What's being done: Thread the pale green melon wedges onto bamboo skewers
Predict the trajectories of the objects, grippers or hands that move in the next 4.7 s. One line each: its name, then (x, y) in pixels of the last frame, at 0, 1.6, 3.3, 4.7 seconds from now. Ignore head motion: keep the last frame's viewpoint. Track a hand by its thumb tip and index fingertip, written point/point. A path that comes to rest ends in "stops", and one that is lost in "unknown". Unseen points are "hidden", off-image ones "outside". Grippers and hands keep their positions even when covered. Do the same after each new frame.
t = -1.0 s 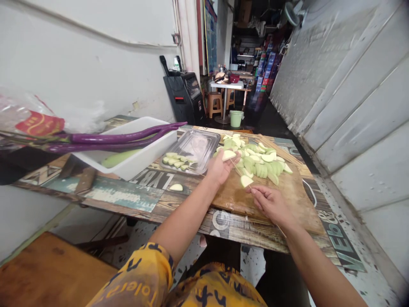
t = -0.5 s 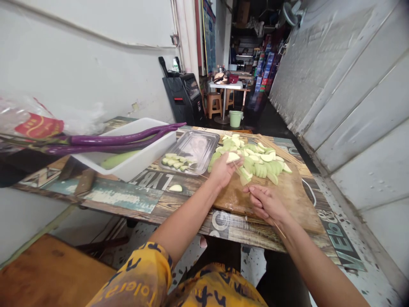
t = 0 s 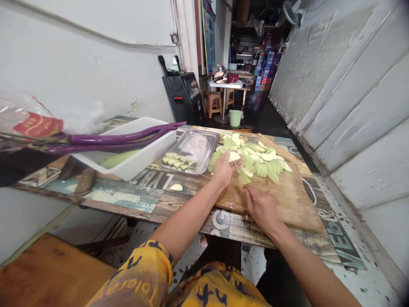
bamboo skewer: (247, 188) (253, 192) (249, 197) (252, 195)
pale green melon wedge: (244, 180) (245, 179) (241, 179) (245, 169)
pale green melon wedge: (234, 156) hidden hidden (243, 156)
right hand: (246, 192)/(241, 190) (248, 188)/(244, 192) (243, 188)/(240, 192) (247, 182)/(243, 184)

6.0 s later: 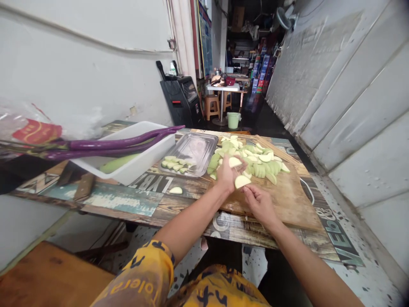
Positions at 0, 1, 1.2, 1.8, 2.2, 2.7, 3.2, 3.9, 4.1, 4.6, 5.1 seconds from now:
bamboo skewer: (249, 196) (275, 185) (271, 185) (252, 191) (252, 191) (251, 192) (252, 194) (245, 191) (246, 190) (247, 189) (247, 187)
pale green melon wedge: (242, 181) (274, 169) (267, 170) (247, 183) (246, 183) (246, 185) (246, 185) (242, 184) (242, 183) (243, 181) (244, 179)
pale green melon wedge: (235, 162) (272, 157) (266, 158) (240, 172) (239, 172) (239, 174) (240, 175) (236, 174) (236, 172) (237, 171) (239, 168)
pale green melon wedge: hidden hidden hidden (223, 154) (222, 154) (222, 154) (227, 157) (227, 158) (228, 158) (230, 159) (234, 160)
left hand: (227, 153)/(238, 156) (240, 177)/(243, 172) (243, 165)/(241, 161) (220, 152)/(221, 151) (219, 152)/(221, 150) (220, 151)/(221, 151) (226, 155)/(226, 154) (226, 152)/(225, 154) (226, 153)/(225, 154) (227, 155)/(228, 155) (233, 154)/(234, 157)
right hand: (245, 189)/(241, 193) (273, 175)/(269, 178) (268, 178)/(263, 180) (252, 190)/(246, 192) (251, 191)/(246, 192) (251, 192)/(246, 194) (249, 191)/(247, 197) (246, 193)/(244, 198) (246, 190)/(242, 195) (246, 188)/(244, 194) (247, 187)/(242, 191)

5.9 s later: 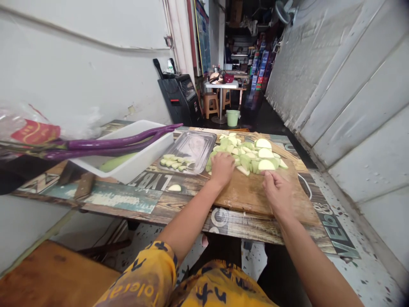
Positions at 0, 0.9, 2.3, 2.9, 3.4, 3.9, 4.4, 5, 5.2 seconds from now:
bamboo skewer: (267, 173) (245, 186) (245, 186) (244, 186) (246, 186) (244, 186) (248, 178) (246, 183) (246, 183)
pale green melon wedge: (267, 165) (242, 180) (242, 180) (240, 179) (242, 179) (242, 179) (247, 171) (244, 177) (244, 177)
pale green melon wedge: (265, 153) (235, 169) (235, 169) (234, 170) (236, 169) (235, 169) (244, 158) (242, 164) (242, 164)
pale green melon wedge: (263, 144) (228, 162) (229, 161) (228, 162) (229, 161) (229, 161) (239, 150) (235, 156) (236, 155)
pale green melon wedge: hidden (220, 151) (223, 152) (223, 154) (226, 154) (226, 155) (235, 141) (232, 147) (232, 148)
left hand: (235, 165)/(236, 164) (217, 150)/(217, 149) (221, 150)/(219, 149) (221, 152)/(219, 151) (224, 152)/(222, 152) (224, 152)/(222, 152) (243, 153)/(246, 156) (243, 158)/(246, 161) (243, 158)/(246, 162)
right hand: (266, 173)/(261, 174) (247, 188)/(242, 190) (245, 187)/(242, 191) (245, 189)/(242, 192) (246, 186)/(242, 190) (245, 188)/(242, 190) (249, 180)/(244, 180) (247, 185)/(242, 187) (247, 185)/(242, 189)

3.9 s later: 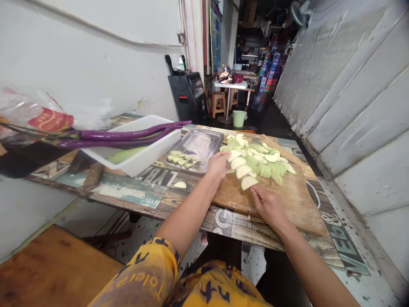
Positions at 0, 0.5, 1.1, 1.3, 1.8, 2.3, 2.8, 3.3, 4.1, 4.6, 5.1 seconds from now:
bamboo skewer: (251, 188) (256, 181) (254, 186) (254, 186) (252, 185) (251, 188) (250, 188) (249, 189) (250, 185) (251, 185) (231, 152)
pale green melon wedge: (249, 182) (255, 174) (252, 179) (252, 179) (250, 179) (249, 182) (248, 182) (247, 183) (249, 181) (250, 180) (229, 149)
pale green melon wedge: (243, 171) (254, 161) (251, 166) (251, 166) (247, 169) (246, 172) (243, 172) (243, 174) (245, 170) (246, 169) (219, 143)
pale green melon wedge: (237, 162) (249, 151) (245, 157) (245, 157) (244, 157) (242, 161) (238, 164) (237, 164) (240, 161) (239, 159) (210, 139)
pale green melon wedge: (234, 155) (245, 142) (242, 148) (242, 149) (237, 150) (235, 153) (233, 154) (234, 155) (235, 150) (235, 149) (201, 136)
left hand: (233, 152)/(229, 153) (252, 155)/(256, 159) (252, 160)/(254, 163) (252, 161)/(254, 165) (243, 151)/(250, 157) (241, 154)/(245, 157) (228, 144)/(237, 150) (231, 147)/(236, 150) (224, 140)/(239, 139) (225, 141)/(231, 142) (256, 173)/(254, 163)
right hand: (252, 191)/(248, 193) (257, 184)/(251, 183) (254, 188)/(248, 189) (254, 188)/(249, 192) (254, 188)/(248, 189) (252, 191)/(248, 196) (252, 191)/(247, 195) (251, 191)/(246, 196) (252, 190)/(246, 189) (253, 190)/(249, 186) (235, 156)/(237, 160)

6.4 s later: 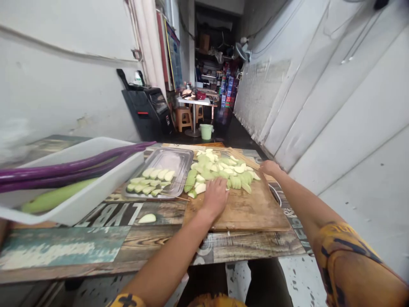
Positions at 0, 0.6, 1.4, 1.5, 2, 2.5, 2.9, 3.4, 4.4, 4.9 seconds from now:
bamboo skewer: hidden hidden (240, 179) (234, 184) (231, 182) (224, 186) (222, 185) (220, 189) stops
pale green melon wedge: hidden hidden (218, 171) (213, 167) (219, 172) (193, 165) (192, 165) (194, 166) (195, 167) (199, 167)
left hand: (227, 190)/(228, 182) (228, 191)/(228, 181) (223, 175)/(218, 174) (218, 170)/(213, 170) (223, 174)/(217, 173) (192, 166)/(193, 163) (189, 166)/(189, 165) (190, 167)/(190, 166) (192, 167)/(191, 166) (197, 168)/(196, 166)

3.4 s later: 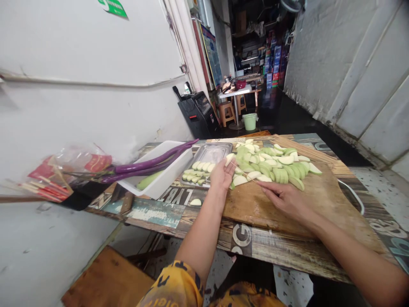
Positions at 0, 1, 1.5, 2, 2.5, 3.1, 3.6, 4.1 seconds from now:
bamboo skewer: (257, 182) (258, 182) (259, 183) (268, 194) (262, 187) (267, 194) (271, 198) (280, 203)
pale green melon wedge: (229, 159) (231, 159) (235, 159) (234, 160) (236, 160) (239, 160) (244, 163) (261, 173)
left hand: (226, 159)/(226, 158) (227, 160)/(227, 159) (232, 160)/(232, 158) (231, 159)/(234, 159) (234, 158)/(233, 160) (236, 159)/(236, 160) (241, 161)/(241, 161) (260, 169)/(259, 170)
right hand: (266, 189)/(256, 183) (266, 188)/(256, 183) (265, 189)/(256, 185) (261, 187)/(255, 192) (262, 188)/(256, 189) (260, 186)/(255, 190) (260, 185)/(256, 191) (265, 179)/(263, 184)

